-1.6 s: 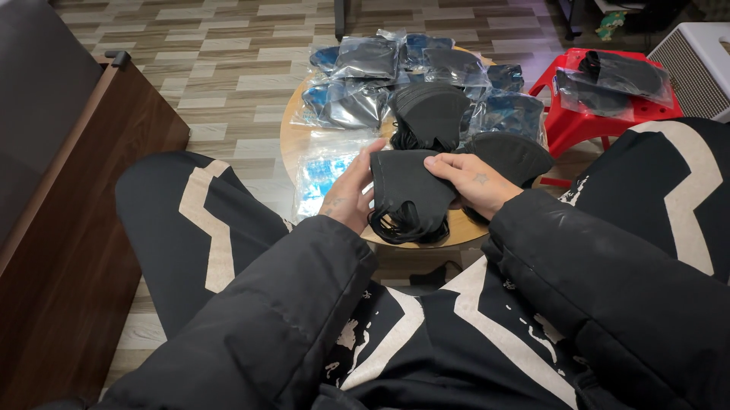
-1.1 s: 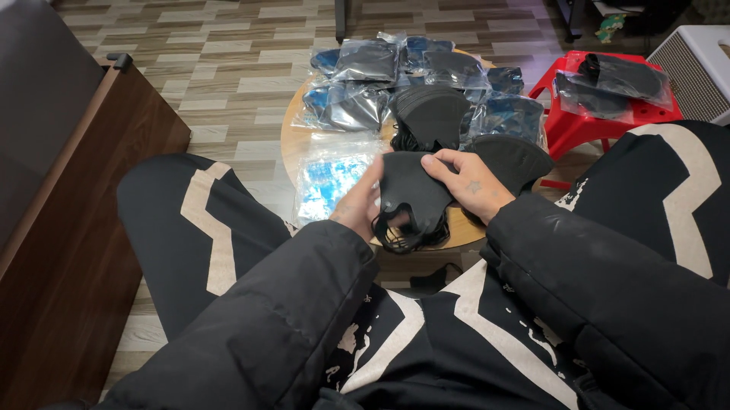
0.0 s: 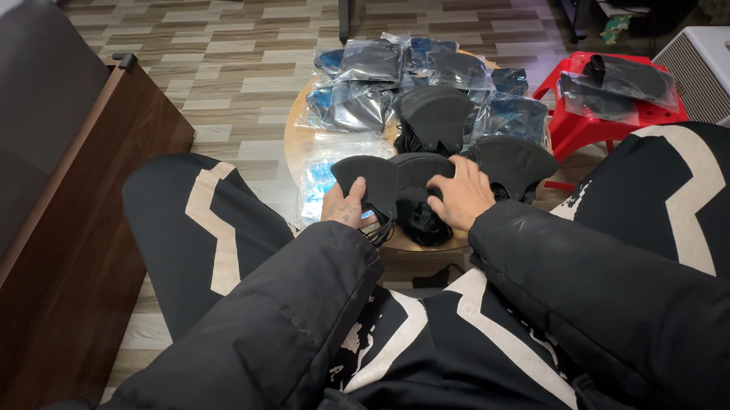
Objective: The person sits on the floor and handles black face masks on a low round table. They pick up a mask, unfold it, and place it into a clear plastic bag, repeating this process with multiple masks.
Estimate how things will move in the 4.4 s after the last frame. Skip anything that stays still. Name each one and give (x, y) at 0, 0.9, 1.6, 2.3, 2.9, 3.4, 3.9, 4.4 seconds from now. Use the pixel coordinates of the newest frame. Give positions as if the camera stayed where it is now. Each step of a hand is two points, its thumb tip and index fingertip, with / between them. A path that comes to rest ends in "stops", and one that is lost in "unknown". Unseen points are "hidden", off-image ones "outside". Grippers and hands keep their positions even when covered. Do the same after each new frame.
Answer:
stack of black face masks: (368, 187) (363, 182) (397, 197) (411, 193) (410, 191) (372, 187) (377, 190) (378, 192)
black face mask: (422, 174) (456, 166) (409, 189) hidden hidden hidden hidden hidden
left hand: (360, 180)/(351, 180) (354, 174)/(339, 176) (399, 178)/(394, 177) (380, 150)/(393, 166) (369, 150)/(386, 144) (364, 181)/(355, 187) stops
right hand: (431, 198)/(432, 187) (485, 146)/(485, 141) (425, 179)/(431, 178) (427, 164)/(424, 170) (426, 165)/(420, 177) (439, 174)/(439, 172) (432, 195)/(434, 184) (454, 159)/(453, 151)

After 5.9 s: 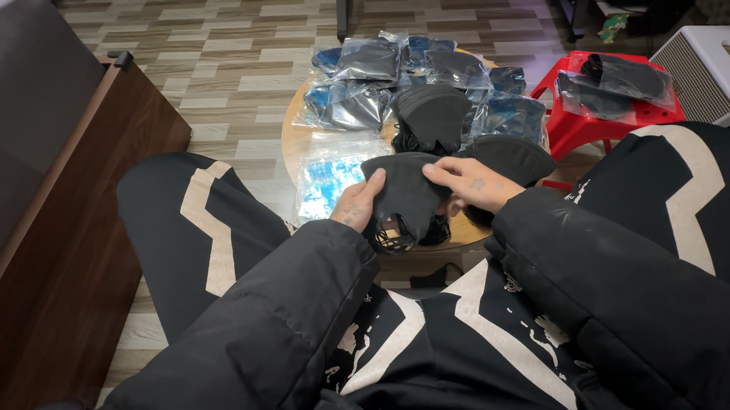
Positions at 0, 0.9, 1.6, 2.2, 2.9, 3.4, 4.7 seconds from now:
stack of black face masks: (403, 194) (409, 192) (366, 185) (369, 186) (387, 193) (402, 196) (401, 190)
black face mask: hidden hidden (419, 172) (420, 174) (405, 188) (408, 191) hidden
left hand: (386, 170)/(382, 180) (371, 145)/(390, 147) (343, 182)/(330, 186) (365, 173)/(343, 175) (386, 173)/(380, 176) (398, 142)/(387, 178) (391, 177)/(384, 181)
right hand: (424, 169)/(425, 182) (422, 158)/(419, 176) (428, 189)/(429, 185) (438, 174)/(440, 166) (428, 176)/(427, 164) (428, 177)/(437, 170) (415, 157)/(416, 165)

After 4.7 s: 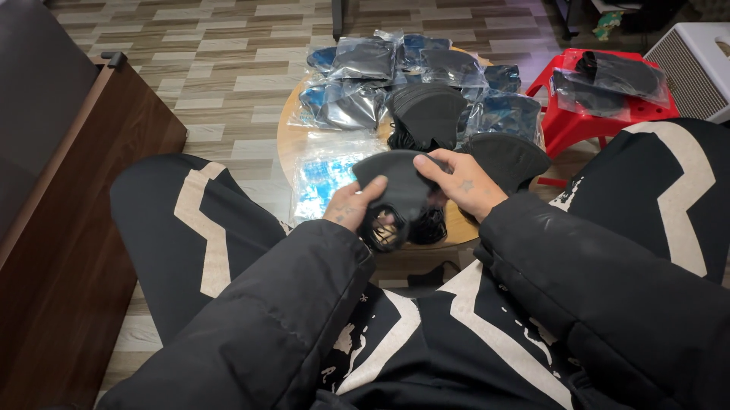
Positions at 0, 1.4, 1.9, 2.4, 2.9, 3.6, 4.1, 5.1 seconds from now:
stack of black face masks: (397, 191) (421, 167) (421, 169) (419, 166) (450, 106) (445, 145) (412, 191) (396, 145)
clear plastic bag: (331, 175) (331, 175) (344, 181) (345, 175) (380, 186) (406, 195) (413, 192) (390, 124)
left hand: (386, 178)/(380, 182) (301, 193)/(292, 185) (340, 179)/(326, 172) (334, 156)/(327, 155) (370, 154)/(356, 150) (414, 174)/(399, 152) (432, 170)/(427, 144) (371, 139)/(351, 129)
right hand: (410, 159)/(411, 166) (425, 154)/(429, 159) (427, 159)/(429, 159) (420, 159)/(424, 166) (467, 100)/(458, 94) (438, 149)/(431, 142) (423, 181)/(430, 183) (477, 115)/(468, 118)

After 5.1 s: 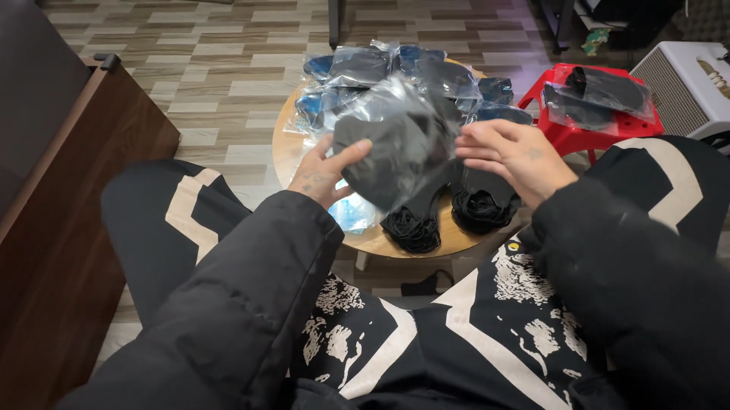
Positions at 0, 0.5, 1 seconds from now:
stack of black face masks: (391, 154) (429, 131) (498, 125)
clear plastic bag: (394, 143) (427, 118) (492, 114)
left hand: (368, 148)/(347, 136) (401, 142)/(397, 143) (459, 165)/(460, 166)
right hand: (471, 127)/(462, 129) (459, 153)/(461, 154) (530, 147)/(534, 141)

